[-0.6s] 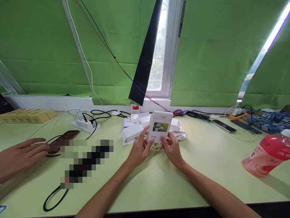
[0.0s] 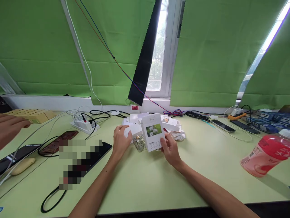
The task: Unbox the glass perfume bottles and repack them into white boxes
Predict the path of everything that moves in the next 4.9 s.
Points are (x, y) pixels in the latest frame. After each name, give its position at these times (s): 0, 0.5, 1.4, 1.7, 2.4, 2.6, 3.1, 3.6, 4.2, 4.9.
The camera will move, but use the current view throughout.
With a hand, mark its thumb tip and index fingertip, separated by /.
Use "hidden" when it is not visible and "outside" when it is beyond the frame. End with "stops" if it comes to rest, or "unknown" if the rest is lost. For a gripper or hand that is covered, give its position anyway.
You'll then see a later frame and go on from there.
white box with green flower picture: (153, 132) (142, 149) (139, 153) (139, 154) (146, 156) (146, 154) (148, 148) stops
plain white inner box tray: (134, 131) (134, 131) (133, 129) (132, 126) (127, 122) (126, 121) (122, 121) (124, 119) (128, 121) (138, 126)
left hand: (130, 131)/(130, 127) (132, 139)/(129, 128) (132, 134)/(129, 127) (132, 130)/(126, 125) (127, 124)/(124, 123) (125, 123)/(124, 123) (119, 121)/(123, 124) (118, 121)/(126, 124) (124, 123)/(130, 124) (140, 131)/(137, 123)
right hand: (161, 138)/(158, 138) (151, 152)/(152, 149) (148, 159)/(150, 151) (149, 161)/(152, 154) (153, 166)/(149, 157) (153, 165)/(151, 157) (150, 163)/(154, 155) (150, 165)/(158, 157) (151, 151)/(161, 151) (166, 134)/(165, 140)

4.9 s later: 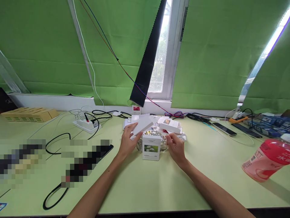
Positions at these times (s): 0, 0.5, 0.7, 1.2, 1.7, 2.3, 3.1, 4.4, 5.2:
plain white inner box tray: (142, 126) (145, 127) (144, 127) (144, 128) (144, 130) (148, 122) (148, 123) (146, 120) (150, 121)
left hand: (141, 132)/(139, 123) (142, 135)/(139, 125) (142, 135)/(137, 123) (142, 136)/(135, 122) (145, 138)/(139, 123) (142, 135)/(139, 123) (142, 134)/(144, 126) (140, 132)/(141, 124) (142, 134)/(145, 126)
right hand: (167, 135)/(166, 141) (169, 133)/(166, 137) (167, 130)/(166, 132) (153, 135)/(144, 119) (148, 138)/(140, 123) (152, 134)/(148, 116) (152, 135)/(148, 117) (152, 113)/(151, 118) (151, 115)/(150, 118)

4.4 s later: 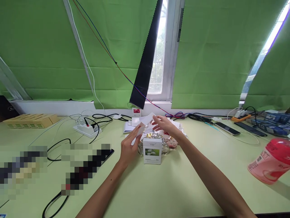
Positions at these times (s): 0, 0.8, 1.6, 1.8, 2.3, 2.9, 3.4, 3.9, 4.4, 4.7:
left hand: (140, 136)/(142, 127) (143, 138)/(145, 129) (140, 135)/(143, 129) (140, 134)/(142, 129) (138, 131)/(139, 128) (138, 131)/(138, 127) (139, 132)/(136, 125) (137, 131)/(136, 125) stops
right hand: (152, 116)/(151, 120) (151, 117)/(151, 120) (151, 120)/(151, 118) (150, 120)/(151, 117) (149, 123)/(149, 117) (148, 123)/(149, 114) (150, 125)/(148, 113) (150, 130)/(148, 112) (149, 131)/(147, 112) (148, 132)/(147, 111)

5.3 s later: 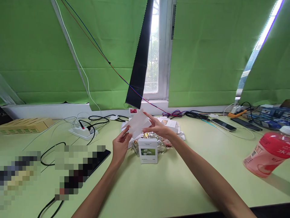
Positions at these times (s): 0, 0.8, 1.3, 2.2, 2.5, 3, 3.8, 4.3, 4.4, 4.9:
right hand: (144, 132)/(141, 112) (143, 131)/(142, 112) (143, 130)/(142, 112) (141, 130)/(139, 118) (141, 129)/(139, 119) (141, 129)/(139, 120) (140, 125)/(141, 128) stops

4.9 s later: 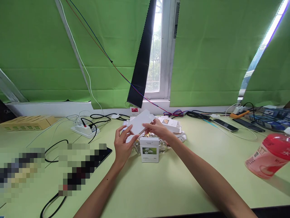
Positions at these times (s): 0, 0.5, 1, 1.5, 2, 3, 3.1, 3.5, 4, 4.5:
left hand: (137, 135)/(133, 126) (137, 134)/(130, 132) (137, 134)/(132, 132) stops

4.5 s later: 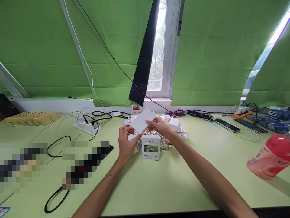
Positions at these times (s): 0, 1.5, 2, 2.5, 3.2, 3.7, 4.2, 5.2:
plain white inner box tray: (143, 121) (143, 121) (143, 121) (143, 121) (143, 121) (143, 121) (143, 120) (150, 114)
left hand: (142, 133)/(135, 130) (141, 132)/(138, 124) (141, 133)/(138, 125) (140, 132)/(137, 125) (140, 132)/(137, 124) (140, 133)/(138, 125) (141, 132)/(138, 125) (146, 139)/(145, 137)
right hand: (145, 121)/(148, 124) (145, 121)/(148, 123) (145, 122)/(148, 124) (146, 121)/(147, 122) (146, 120)/(149, 122) (145, 121)/(147, 123) (145, 121)/(147, 123) (150, 115)/(153, 117)

